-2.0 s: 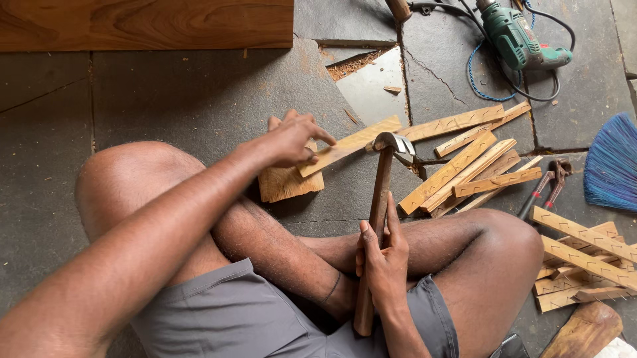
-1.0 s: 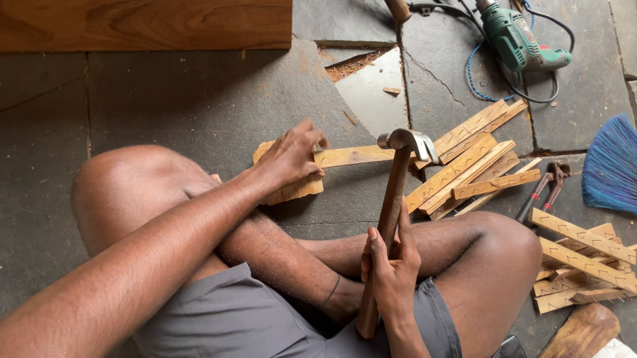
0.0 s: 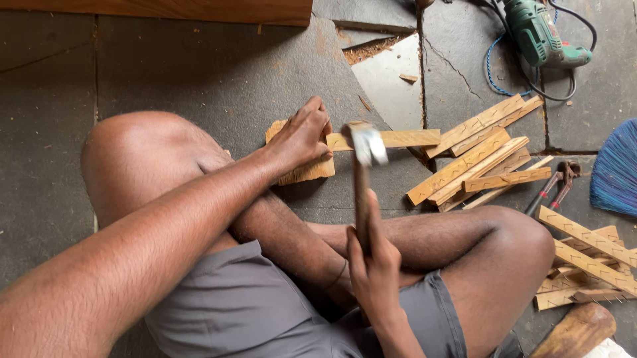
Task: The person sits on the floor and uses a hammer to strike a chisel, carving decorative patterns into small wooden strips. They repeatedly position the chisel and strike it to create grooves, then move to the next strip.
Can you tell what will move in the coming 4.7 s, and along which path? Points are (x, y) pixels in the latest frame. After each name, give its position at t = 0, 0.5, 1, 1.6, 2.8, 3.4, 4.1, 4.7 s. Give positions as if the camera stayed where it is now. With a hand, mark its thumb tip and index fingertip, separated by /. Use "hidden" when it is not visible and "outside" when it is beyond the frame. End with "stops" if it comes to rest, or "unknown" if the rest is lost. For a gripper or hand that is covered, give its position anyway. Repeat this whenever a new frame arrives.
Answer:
claw hammer with wooden handle: (362, 207) (360, 205) (357, 205) (362, 199) (355, 217) (349, 228) stops
chunky wooden support block: (304, 165) (304, 165) (304, 165) (304, 165) (304, 165) (304, 165) (304, 165) (314, 114)
long wooden strip with nails: (390, 139) (389, 139) (384, 139) (386, 132) (375, 92) (559, 216) (614, 254) (614, 254)
left hand: (330, 154)/(322, 139) (330, 152)/(323, 139) (327, 150)/(322, 137) (326, 150)/(319, 137) (326, 85)/(327, 90) (436, 216)/(437, 180) (373, 147)/(371, 104) (299, 147)/(309, 75)
right hand: (352, 230)/(377, 189) (354, 225)/(378, 185) (350, 223)/(374, 181) (351, 221)/(375, 180) (363, 225)/(369, 212) (543, 221)/(528, 210) (473, 192)/(485, 163) (424, 158)/(420, 142)

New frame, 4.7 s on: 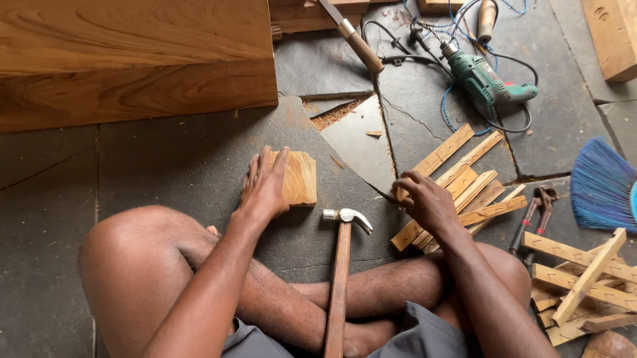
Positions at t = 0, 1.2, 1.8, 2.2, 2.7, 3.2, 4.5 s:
claw hammer with wooden handle: (339, 278) (360, 285) (371, 228) (360, 238) (378, 226) (372, 232) (384, 234)
wide wooden strip with nails: (435, 159) (283, 187) (286, 182) (285, 178) (289, 180) (291, 181) (308, 181)
left hand: (283, 208)/(284, 145) (252, 217)/(233, 207) (242, 207)/(238, 202) (249, 208)/(252, 186) (247, 209)/(255, 181) (250, 209)/(255, 183) (269, 193)/(275, 171)
right hand: (399, 202)/(392, 188) (349, 261)/(352, 245) (357, 249)/(363, 215) (347, 247)/(354, 222) (359, 254)/(367, 225) (356, 251)/(366, 223) (366, 248)/(372, 224)

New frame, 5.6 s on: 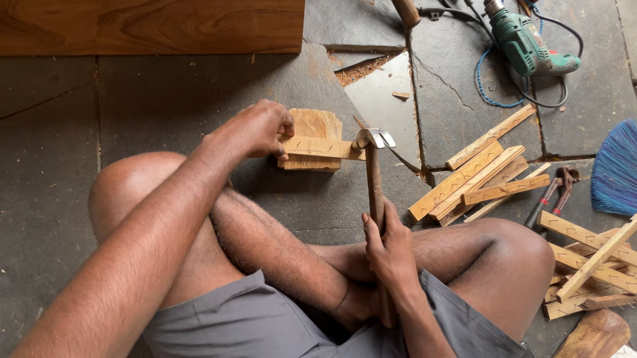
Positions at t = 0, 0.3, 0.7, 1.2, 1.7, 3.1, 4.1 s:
claw hammer with wooden handle: (377, 214) (395, 207) (383, 204) (389, 209) (390, 213) (387, 199) (391, 203)
wide wooden strip with nails: (320, 148) (339, 155) (342, 152) (344, 153) (350, 154) (358, 141) (371, 141)
left hand: (287, 161)/(288, 138) (303, 170)/(302, 145) (304, 167)/(301, 143) (302, 163)/(300, 142) (311, 160)/(310, 148) (312, 161)/(305, 140) (327, 158)/(319, 143)
right hand: (365, 216)/(375, 196) (378, 219)/(384, 203) (378, 221)/(385, 195) (375, 222)/(387, 195) (374, 222)/(386, 196) (372, 215)/(384, 182) (374, 213)/(392, 182)

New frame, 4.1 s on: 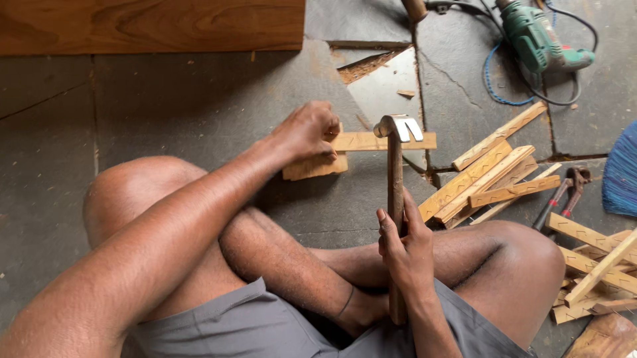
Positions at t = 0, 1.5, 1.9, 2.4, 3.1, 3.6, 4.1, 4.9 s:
claw hammer with wooden handle: (396, 204) (402, 195) (390, 189) (404, 186) (391, 199) (389, 204) (389, 209) (421, 202)
wide wooden strip with nails: (376, 141) (376, 140) (384, 140) (381, 143) (385, 141) (389, 143) (353, 144) (386, 135)
left hand: (333, 158)/(325, 142) (333, 160)/(324, 144) (335, 158)/(328, 141) (336, 158)/(329, 143) (335, 163)/(328, 143) (334, 159)/(326, 141) (297, 163)/(295, 137) (330, 143)/(327, 129)
right hand: (379, 214)/(397, 183) (387, 216)/(404, 180) (379, 208)/(393, 170) (391, 199)/(402, 164) (381, 211)/(390, 179) (383, 218)/(392, 181) (377, 212)/(390, 183) (408, 205)/(420, 182)

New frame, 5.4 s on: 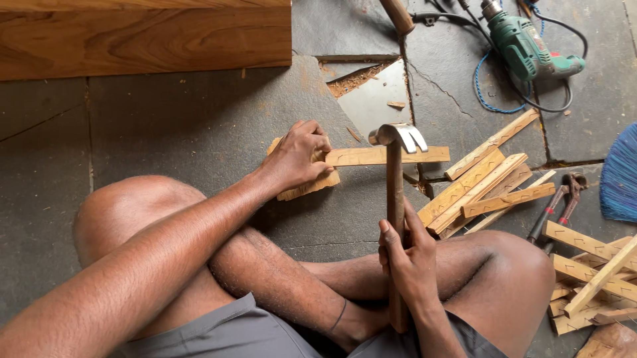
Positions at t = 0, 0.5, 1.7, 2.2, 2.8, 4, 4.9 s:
claw hammer with wooden handle: (395, 214) (386, 216) (375, 219) (365, 233) (375, 202) (453, 230) (421, 205)
wide wooden strip with nails: (380, 156) (373, 153) (392, 142) (385, 144) (627, 149) (629, 235) (629, 235)
short narrow wooden strip with nails: (509, 200) (509, 200) (509, 200) (509, 200) (509, 200) (375, 175) (338, 162)
left hand: (332, 172)/(324, 157) (333, 171)/(323, 160) (324, 173)/(315, 154) (322, 184)/(319, 141) (492, 172)/(495, 149) (345, 185)/(319, 179) (324, 182)/(294, 189)
right hand: (382, 225)/(397, 193) (375, 234)/(388, 201) (362, 224)/(377, 195) (360, 219)/(360, 219) (364, 211)/(364, 210) (436, 233)/(443, 219) (407, 214)/(421, 185)

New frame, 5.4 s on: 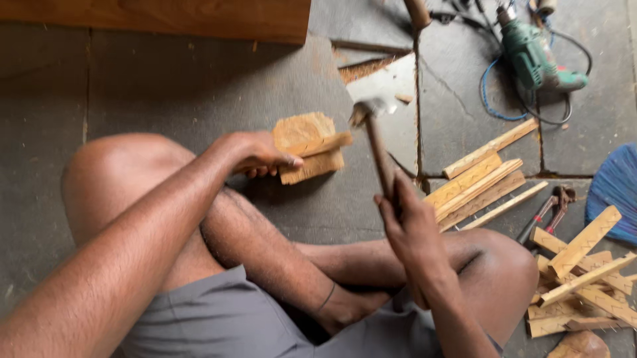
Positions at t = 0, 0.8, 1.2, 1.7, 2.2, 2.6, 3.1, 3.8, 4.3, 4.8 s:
claw hammer with wooden handle: (388, 189) (390, 199) (398, 198) (396, 195) (396, 189) (398, 190) (417, 190) (384, 203) (387, 199) (402, 198)
short narrow wooden strip with nails: (314, 146) (304, 132) (319, 147) (314, 149) (316, 147) (334, 152) (342, 143) (324, 143) (341, 150) (360, 140)
left hand: (302, 168)/(274, 171) (271, 157)/(264, 140) (286, 167)/(293, 141) (285, 169)/(292, 143) (291, 166)/(297, 142) (303, 167)/(307, 145) (310, 164)/(307, 143) (299, 169)/(296, 131) (295, 158)/(293, 140) (326, 152)/(317, 143)
right hand: (378, 197)/(388, 180) (378, 206)/(394, 178) (382, 210)/(402, 177) (389, 207)/(397, 178) (389, 203)/(395, 173) (387, 205)/(399, 174) (398, 213)/(419, 178) (375, 212)/(387, 181) (378, 209)/(395, 179) (387, 218)/(408, 182)

